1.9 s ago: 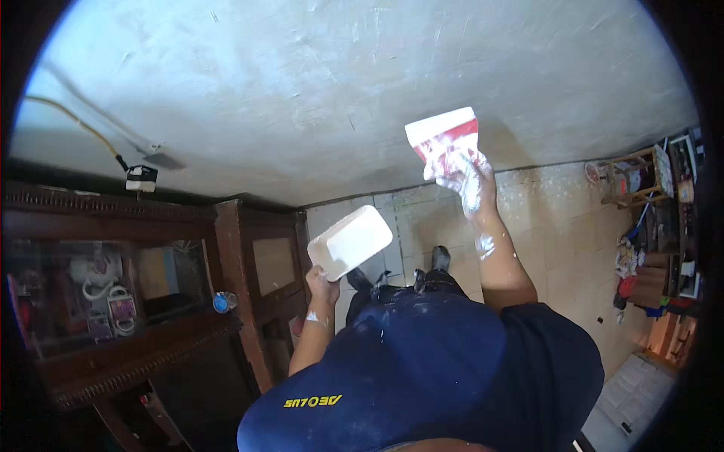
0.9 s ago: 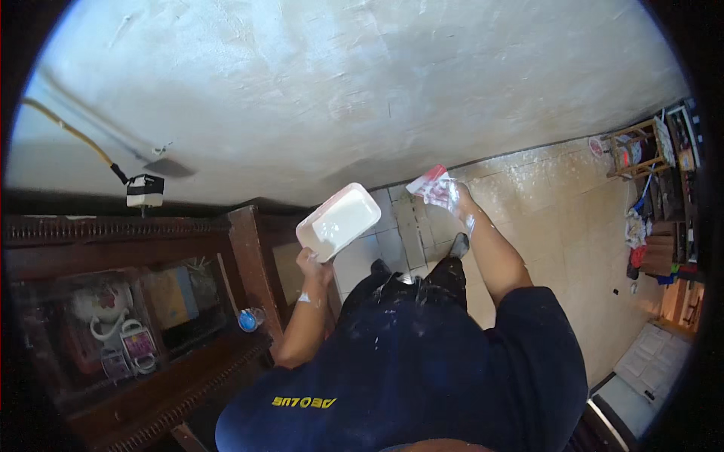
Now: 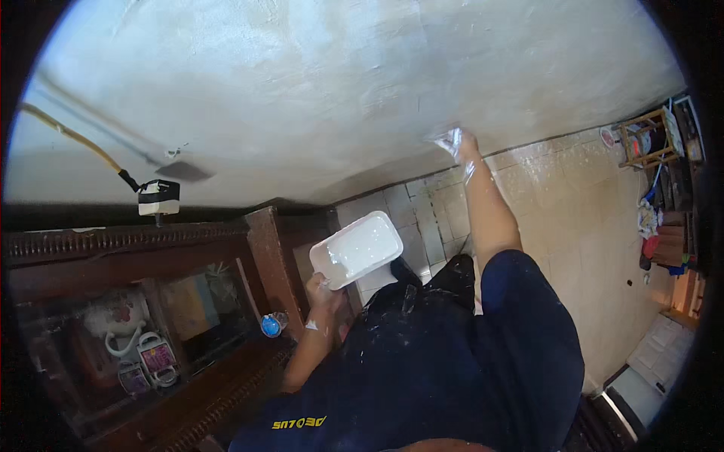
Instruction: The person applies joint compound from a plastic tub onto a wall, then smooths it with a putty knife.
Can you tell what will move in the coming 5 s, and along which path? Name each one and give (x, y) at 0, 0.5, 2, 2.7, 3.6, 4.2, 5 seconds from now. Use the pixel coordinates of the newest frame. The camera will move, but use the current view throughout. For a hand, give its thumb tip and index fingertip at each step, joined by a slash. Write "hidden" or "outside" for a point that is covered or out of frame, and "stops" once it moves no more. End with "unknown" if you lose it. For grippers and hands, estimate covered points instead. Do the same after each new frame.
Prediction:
pale pink plastic tub: (356, 250) (368, 227) (409, 211) (417, 205) (420, 224) (410, 233) (373, 250)
red putty knife: (446, 137) (381, 218) (474, 199) (490, 109) (516, 116) (514, 98) (502, 152)
left hand: (326, 276)/(332, 258) (335, 246)/(342, 233) (372, 231)/(385, 213) (392, 237)/(392, 216) (399, 259)/(397, 238) (381, 263)/(386, 248) (340, 269)/(349, 256)
right hand: (451, 128)/(444, 130) (414, 229)/(410, 215) (486, 207)/(484, 196) (504, 103)/(499, 101) (530, 125)/(524, 122) (526, 102)/(520, 101) (513, 153)/(507, 151)

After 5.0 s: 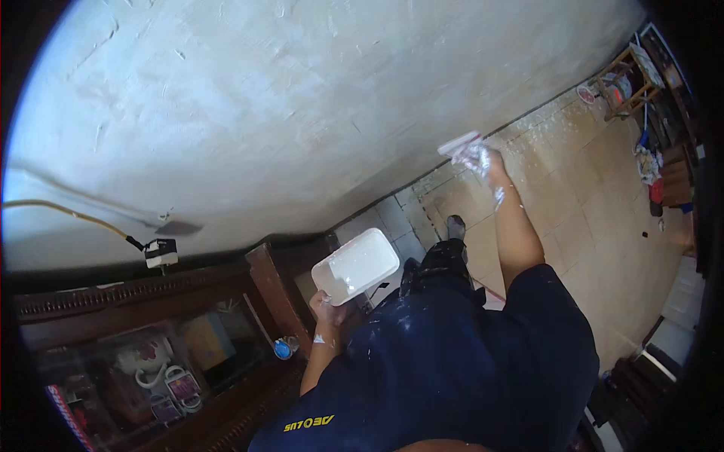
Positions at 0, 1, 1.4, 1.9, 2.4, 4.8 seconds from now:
pale pink plastic tub: (355, 267) (383, 197) (377, 212) (390, 215) (378, 224) (385, 245)
red putty knife: (463, 147) (414, 220) (488, 139) (448, 91) (440, 153) (356, 232)
left hand: (328, 289)/(335, 276) (353, 217)/(362, 200) (352, 239)/(355, 226) (367, 247)/(369, 228) (356, 256)/(358, 237) (357, 258)/(368, 247)
right hand: (473, 144)/(467, 145) (435, 246)/(432, 241) (494, 150)/(493, 149) (451, 98)/(447, 102) (458, 173)/(452, 164) (371, 243)/(363, 235)

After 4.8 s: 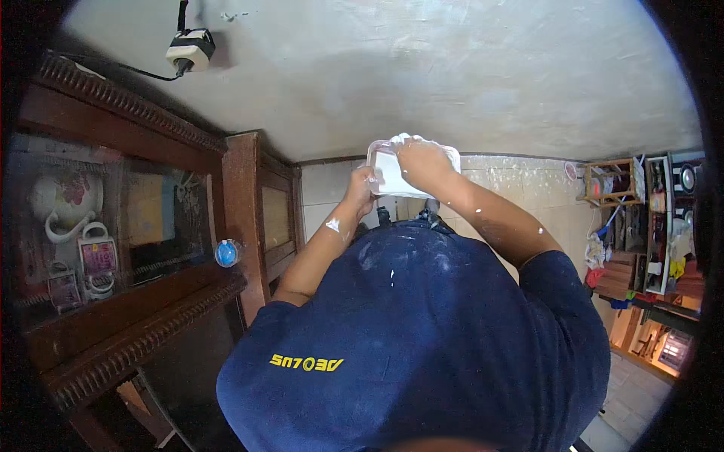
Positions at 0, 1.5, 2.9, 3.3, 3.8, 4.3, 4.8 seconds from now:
pale pink plastic tub: (405, 173) (423, 152) (390, 177) (386, 177) (377, 178) (367, 178) (340, 189)
red putty knife: (399, 142) (483, 135) (489, 109) (486, 131) (480, 131) (475, 132) (485, 114)
left hand: (373, 172)/(384, 169) (390, 151)/(400, 147) (361, 191)/(366, 178) (358, 191)/(363, 180) (349, 193)/(354, 182) (336, 195)/(344, 182) (309, 201)/(318, 188)
right hand: (409, 158)/(402, 148) (499, 144)/(496, 140) (500, 109)/(498, 107) (498, 128)/(495, 125) (492, 128)/(490, 126) (483, 131)/(482, 130) (490, 119)/(488, 118)

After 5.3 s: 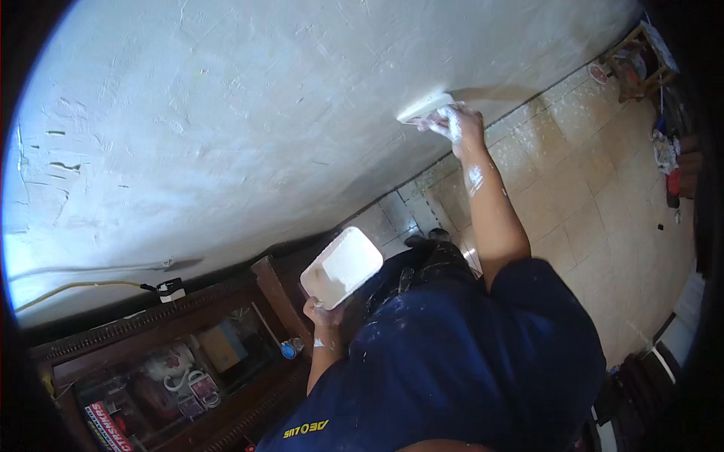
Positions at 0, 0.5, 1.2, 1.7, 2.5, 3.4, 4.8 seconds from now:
pale pink plastic tub: (342, 268) (354, 266) (365, 234) (382, 202) (371, 217) (356, 262) (334, 245)
red putty knife: (429, 111) (472, 127) (389, 203) (414, 235) (467, 208) (427, 139) (472, 152)
left hand: (316, 294)/(324, 273) (320, 297)/(329, 275) (337, 258)/(345, 241) (355, 225)/(363, 211) (346, 243)/(352, 224) (331, 286)/(338, 270) (312, 269)/(319, 253)
right hand: (444, 110)/(443, 110) (456, 130)/(456, 129) (419, 219)/(411, 200) (441, 244)/(436, 238) (481, 208)/(476, 211) (435, 131)/(434, 131) (481, 170)/(481, 166)

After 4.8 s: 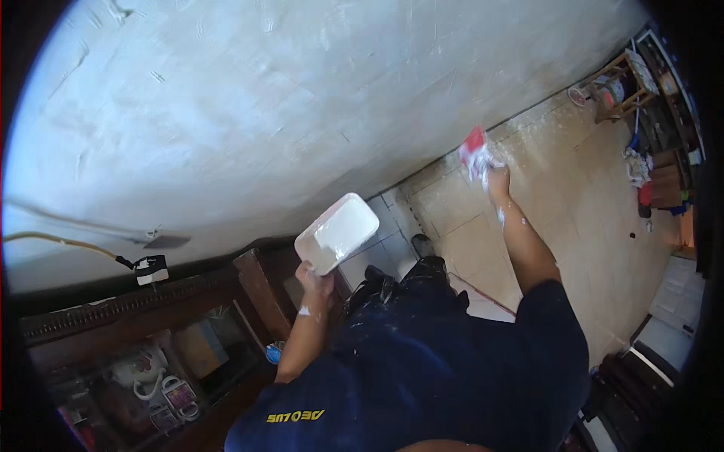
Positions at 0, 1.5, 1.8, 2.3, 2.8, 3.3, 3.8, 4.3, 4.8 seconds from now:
pale pink plastic tub: (337, 234) (352, 217) (351, 241) (353, 244) (404, 200) (412, 196) (438, 213) (454, 228) (410, 260)
red putty knife: (474, 148) (465, 167) (446, 82) (440, 130) (482, 184) (467, 65) (462, 125) (508, 213) (409, 102)
left hand: (312, 259)/(319, 243) (330, 247)/(335, 226) (331, 273)/(332, 251) (334, 273)/(337, 251) (384, 227)/(386, 211) (400, 228)/(397, 208) (439, 251)/(429, 232) (457, 265)/(444, 246) (410, 299)/(401, 280)
right hand: (482, 165)/(481, 162) (484, 169)/(479, 163) (471, 90)/(466, 88) (450, 150)/(447, 145) (505, 189)/(492, 184) (488, 77)/(484, 73) (480, 125)/(475, 125) (528, 194)/(522, 198) (433, 110)/(428, 107)

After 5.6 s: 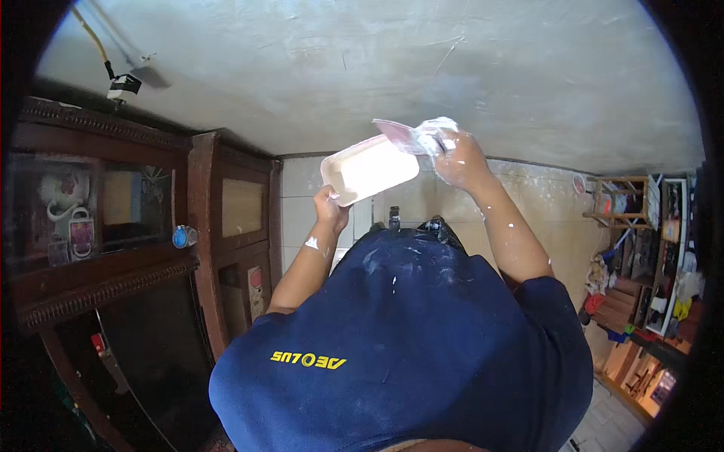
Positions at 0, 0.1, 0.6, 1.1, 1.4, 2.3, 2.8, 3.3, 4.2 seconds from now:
pale pink plastic tub: (370, 169) (379, 171) (418, 180) (436, 194) (451, 190) (435, 155) (413, 131) (396, 145) (356, 182)
red putty knife: (402, 136) (399, 144) (406, 175) (435, 187) (478, 172) (477, 161) (457, 129) (458, 126) (461, 84)
left hand: (333, 187)/(343, 173) (345, 185)/(357, 171) (381, 188)/(393, 179) (396, 194)/(411, 189) (410, 194)/(424, 182) (405, 170)/(415, 157) (383, 140)/(396, 133) (369, 157)/(379, 147) (326, 201)/(336, 190)
right hand: (434, 140)/(427, 126) (426, 153)/(416, 138) (427, 178)/(421, 160) (446, 182)/(434, 168) (496, 163)/(485, 139) (492, 158)/(486, 156) (478, 132)/(472, 138) (478, 125)/(472, 128) (480, 78)/(471, 76)

